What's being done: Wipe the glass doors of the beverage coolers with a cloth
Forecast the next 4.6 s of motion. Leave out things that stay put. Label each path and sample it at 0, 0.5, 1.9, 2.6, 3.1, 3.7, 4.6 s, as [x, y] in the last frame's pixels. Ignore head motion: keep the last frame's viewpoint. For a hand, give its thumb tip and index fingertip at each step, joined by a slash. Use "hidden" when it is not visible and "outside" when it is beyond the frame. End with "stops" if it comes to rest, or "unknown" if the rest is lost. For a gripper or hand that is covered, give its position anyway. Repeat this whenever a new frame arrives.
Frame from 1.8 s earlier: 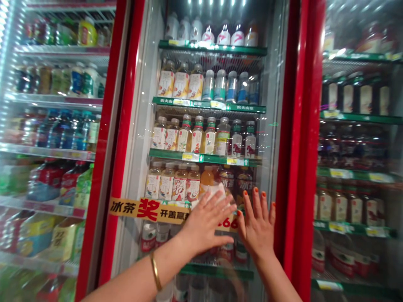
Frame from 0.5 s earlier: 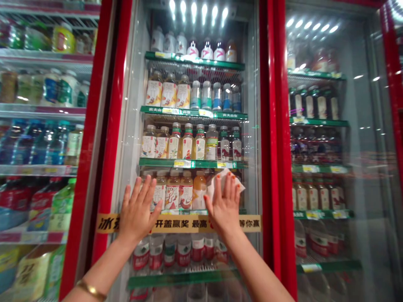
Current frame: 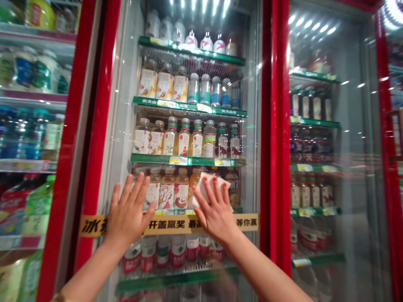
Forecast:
white wiping cloth: [210, 190] [201, 209] [159, 191] [219, 214] [241, 243] [215, 257] [194, 254]
left hand: [154, 200]/[149, 178] [154, 200]/[148, 179] [140, 194]/[124, 171] [137, 250]/[138, 230] [144, 265]/[140, 245] [144, 279]/[138, 259] [141, 279]/[138, 260]
right hand: [205, 202]/[204, 183] [195, 225]/[188, 201] [158, 200]/[144, 180] [201, 231]/[203, 210] [225, 251]/[235, 233] [206, 268]/[217, 249] [186, 270]/[188, 248]

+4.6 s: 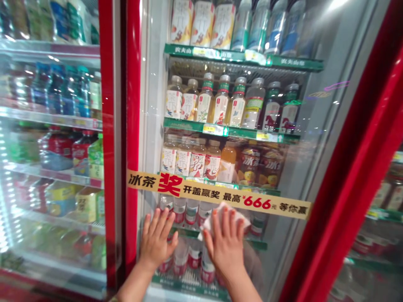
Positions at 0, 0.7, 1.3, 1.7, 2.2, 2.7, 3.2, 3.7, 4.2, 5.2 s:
white wiping cloth: [224, 222] [230, 207] [199, 179] [171, 193] [265, 194] [282, 208] [259, 198] [229, 202] [240, 197] [268, 166]
left hand: [176, 230]/[174, 216] [169, 236]/[164, 224] [169, 236]/[156, 230] [171, 238]/[155, 236] [177, 238]/[174, 226] [177, 219]/[172, 205] [190, 208]/[182, 192] [190, 209]/[182, 192] [191, 209]/[182, 192] [187, 209]/[182, 193]
right hand: [215, 233]/[220, 217] [212, 217]/[213, 199] [180, 199]/[180, 178] [160, 214]/[152, 192] [233, 201]/[256, 184] [252, 213]/[279, 202] [241, 207]/[260, 191] [225, 207]/[230, 185] [229, 200]/[236, 178] [245, 175]/[257, 149]

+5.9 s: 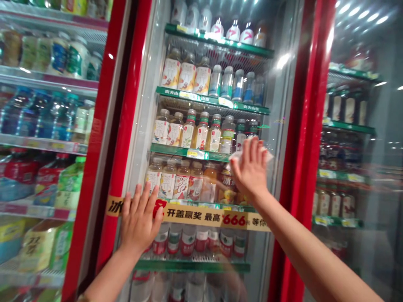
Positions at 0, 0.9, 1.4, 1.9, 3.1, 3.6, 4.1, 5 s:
white wiping cloth: [251, 157] [204, 125] [210, 181] [224, 205] [244, 214] [217, 228] [210, 249] [221, 233]
left hand: [160, 207]/[157, 187] [162, 208]/[150, 188] [156, 214]/[152, 187] [161, 208]/[155, 186] [158, 212]/[157, 190] unknown
right hand: [231, 168]/[243, 148] [181, 132]/[189, 107] [204, 187]/[210, 183] [206, 218]/[213, 189] [232, 217]/[246, 199] [205, 234]/[207, 212] [196, 262]/[195, 238] [207, 238]/[211, 216]

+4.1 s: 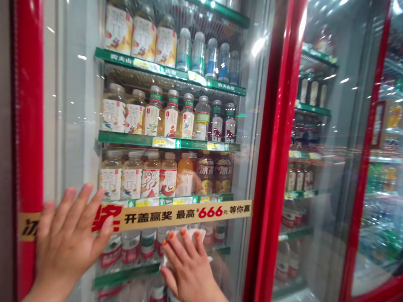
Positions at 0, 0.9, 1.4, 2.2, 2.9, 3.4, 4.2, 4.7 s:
white wiping cloth: [186, 248] [196, 230] [197, 202] [212, 143] [119, 180] [113, 166] [189, 172] [218, 152]
left hand: [114, 216]/[103, 194] [110, 216]/[103, 193] [110, 215]/[100, 194] [110, 216]/[99, 194] [101, 218]/[56, 201] [102, 227]/[57, 209] [112, 198]/[109, 173] [146, 154]/[143, 122]
right hand: [170, 267]/[167, 241] [181, 238]/[184, 214] [187, 217]/[188, 192] [195, 146]/[209, 122] [106, 206]/[77, 186] [88, 195]/[58, 172] [164, 184]/[160, 156] [203, 165]/[204, 135]

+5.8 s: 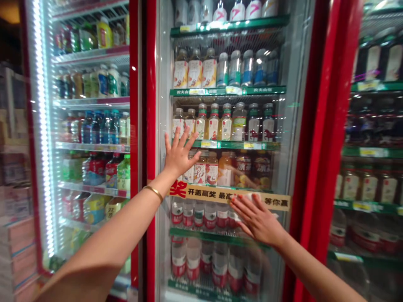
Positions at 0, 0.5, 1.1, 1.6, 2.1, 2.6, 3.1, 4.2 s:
white wiping cloth: [251, 207] [262, 229] [272, 221] [272, 218] [271, 224] [270, 231] [271, 242] [231, 247]
left hand: [199, 153]/[197, 134] [199, 159]/[194, 140] [198, 163]/[194, 144] [197, 163]/[193, 145] [196, 163]/[193, 145] [196, 166]/[193, 148] [196, 177]/[193, 160] [181, 243]/[182, 232]
right hand: [239, 217]/[232, 202] [251, 236]/[245, 219] [257, 222]/[265, 206] [256, 221]/[266, 206] unknown

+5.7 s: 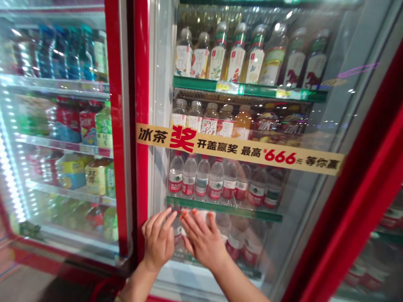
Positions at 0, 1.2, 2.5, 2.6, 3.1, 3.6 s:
white wiping cloth: [200, 226] [205, 263] [259, 283] [251, 279] [213, 261] [209, 235]
left hand: [171, 225]/[176, 213] [180, 262]/[159, 237] [195, 245]/[206, 238] [195, 245]/[206, 239] [195, 246]/[206, 238] [179, 251]/[189, 239]
right hand: [189, 235]/[187, 217] [192, 265]/[182, 252] [236, 273]/[253, 270] [222, 281]/[232, 274] [208, 267]/[204, 255] [201, 244]/[192, 228]

